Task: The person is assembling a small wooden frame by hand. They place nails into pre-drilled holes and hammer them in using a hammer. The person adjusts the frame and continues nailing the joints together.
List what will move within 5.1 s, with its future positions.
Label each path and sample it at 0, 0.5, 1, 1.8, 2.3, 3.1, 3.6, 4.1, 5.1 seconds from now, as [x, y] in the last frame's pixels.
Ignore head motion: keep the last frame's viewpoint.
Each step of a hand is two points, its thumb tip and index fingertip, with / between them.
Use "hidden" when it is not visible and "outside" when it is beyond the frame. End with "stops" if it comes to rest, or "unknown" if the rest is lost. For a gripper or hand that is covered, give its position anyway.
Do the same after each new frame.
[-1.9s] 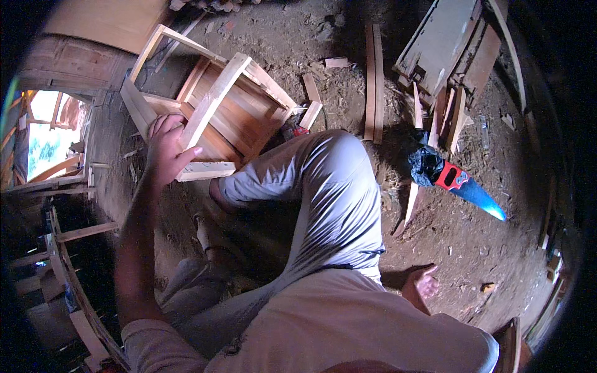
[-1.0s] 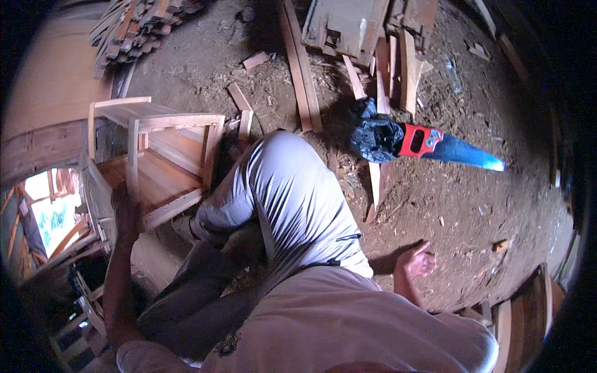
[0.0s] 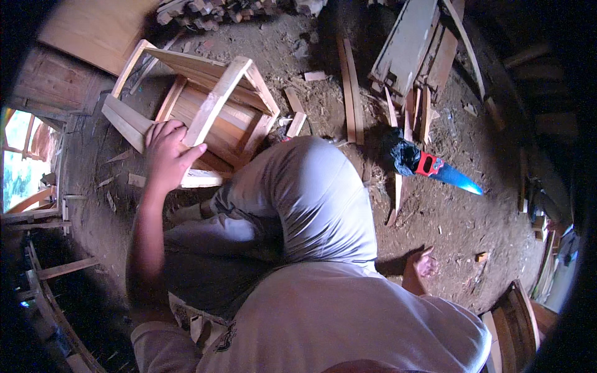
small metal nail: hidden hidden hidden [184, 138] [181, 139] [195, 144] [194, 141] [193, 138] [199, 132]
left hand: [203, 149]/[189, 137] [177, 120]/[194, 117] [181, 122]/[189, 125] [169, 127]/[175, 126] [174, 142]/[181, 130] [190, 147]/[186, 150] [179, 152]/[174, 154] [192, 143]/[183, 148] [194, 141]/[189, 141]
right hand: [431, 248]/[436, 263] [454, 151]/[459, 144] [197, 66]/[192, 70] [190, 143]/[190, 134] [195, 139]/[184, 135] [230, 98]/[211, 77] [370, 195]/[371, 192] [375, 192]/[375, 193] [227, 128]/[210, 118]

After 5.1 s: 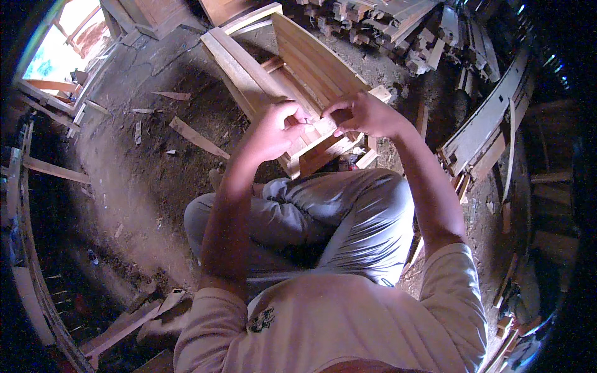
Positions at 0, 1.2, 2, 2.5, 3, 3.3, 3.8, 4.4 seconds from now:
green-handled claw hammer: hidden hidden hidden [444, 174] [465, 137] [444, 137] [393, 124] [356, 136]
small metal nail: [312, 121] [293, 123] [310, 126] [315, 123] [310, 125] [313, 123] [320, 126] [315, 124]
left hand: [303, 126]/[300, 124] [285, 122]/[279, 123] [303, 128]/[295, 128] [303, 126]/[300, 125] [302, 126]/[298, 126] [303, 127]/[301, 127] [313, 128]/[310, 127] [312, 129]/[310, 125]
right hand: [341, 134]/[328, 116] [383, 235]/[386, 231] [406, 217]/[404, 212] [431, 192]/[433, 193] [459, 156]/[452, 158] [443, 165]/[444, 157] [416, 172]/[415, 142] [401, 177]/[394, 143]

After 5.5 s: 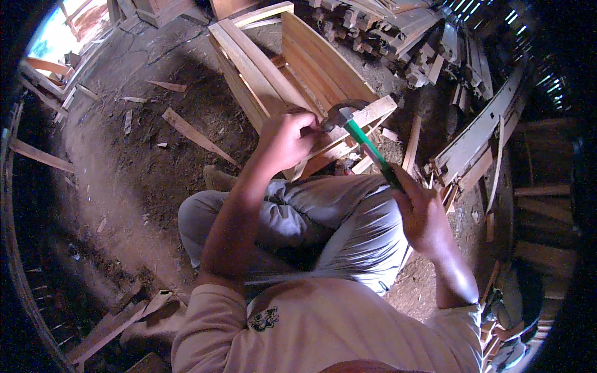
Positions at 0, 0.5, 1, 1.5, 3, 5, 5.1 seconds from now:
green-handled claw hammer: [364, 143] [401, 149] [388, 130] [367, 145] [380, 139] [470, 152] [408, 142]
left hand: [320, 135]/[318, 129] [312, 119]/[320, 116] [314, 111]/[310, 111] stops
right hand: [400, 195]/[397, 167] [415, 205]/[417, 183] [407, 192]/[408, 162] [406, 197]/[403, 167] [403, 200]/[405, 169] [417, 204]/[420, 177] [402, 204]/[404, 177]

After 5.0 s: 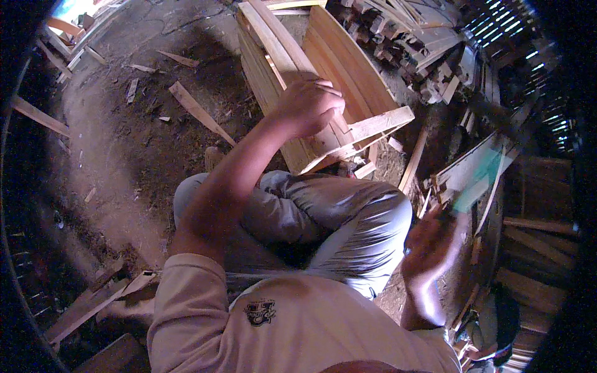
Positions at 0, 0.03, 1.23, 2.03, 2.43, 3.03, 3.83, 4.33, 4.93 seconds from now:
green-handled claw hammer: [480, 177] [424, 158] [486, 192] [435, 180] [499, 193] [386, 160] [437, 160] [392, 161] [502, 180]
left hand: [333, 111]/[331, 110] [334, 111]/[332, 110] [326, 113]/[331, 111] [336, 94]/[322, 96] [331, 91]/[318, 95] [333, 91]/[319, 94] [333, 90]/[319, 93] [329, 92]/[315, 95] [334, 91]/[318, 95]
right hand: [425, 218]/[430, 193] [410, 216]/[414, 190] [442, 220]/[443, 200] [401, 224]/[401, 218] [457, 226]/[443, 210] [397, 217]/[400, 211] [420, 221]/[411, 220] [398, 220]/[398, 221] [448, 219]/[437, 214]

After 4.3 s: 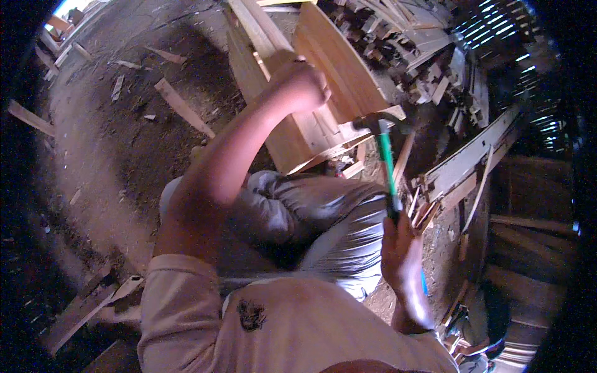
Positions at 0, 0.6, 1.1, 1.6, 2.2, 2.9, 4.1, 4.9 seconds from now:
green-handled claw hammer: [387, 160] [499, 185] [375, 159] [439, 151] [388, 156] [473, 193] [387, 154] [465, 171]
left hand: [325, 88]/[309, 91] [329, 88]/[313, 90] [330, 86]/[316, 88] [330, 82]/[316, 85] [332, 83]/[317, 88] [332, 85]/[317, 89] [332, 83]/[317, 87] [337, 84]/[314, 89]
right hand: [393, 220]/[393, 221] [445, 220]/[433, 215] [401, 214]/[398, 217] [423, 214]/[417, 214] [402, 219]/[400, 220] [419, 221]/[413, 224] [386, 213]/[390, 218] [407, 218]/[409, 215]

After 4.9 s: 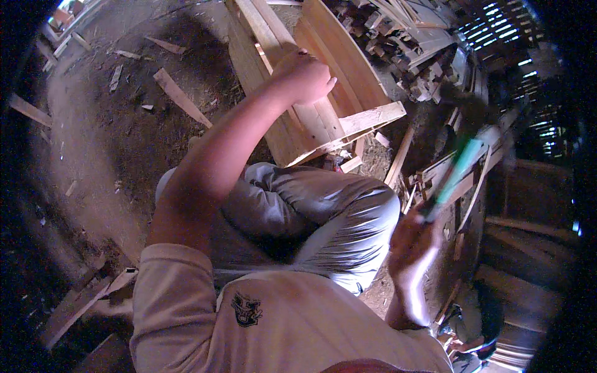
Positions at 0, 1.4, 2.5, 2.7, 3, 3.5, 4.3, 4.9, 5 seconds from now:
green-handled claw hammer: [462, 168] [349, 168] [378, 234] [379, 233] [377, 232] [377, 232] hidden hidden hidden
long thin wooden slat: [397, 157] [397, 157] [397, 157] [397, 157] [396, 160] [398, 164] [414, 126] [327, 57] [321, 55]
left hand: [334, 80]/[310, 84] [330, 73]/[309, 75] [310, 70]/[301, 66] [290, 64]/[283, 48] [293, 68]/[283, 52] [303, 73]/[289, 54] [306, 79]/[303, 53] [335, 74]/[330, 44] [338, 79]/[334, 54]
right hand: [403, 214]/[405, 211] [368, 220]/[373, 209] [358, 253]/[366, 253] [360, 236]/[370, 237] [363, 192]/[370, 194] [376, 196]/[376, 198] [418, 191]/[416, 179] [360, 117]/[352, 117] [352, 118]/[348, 122]

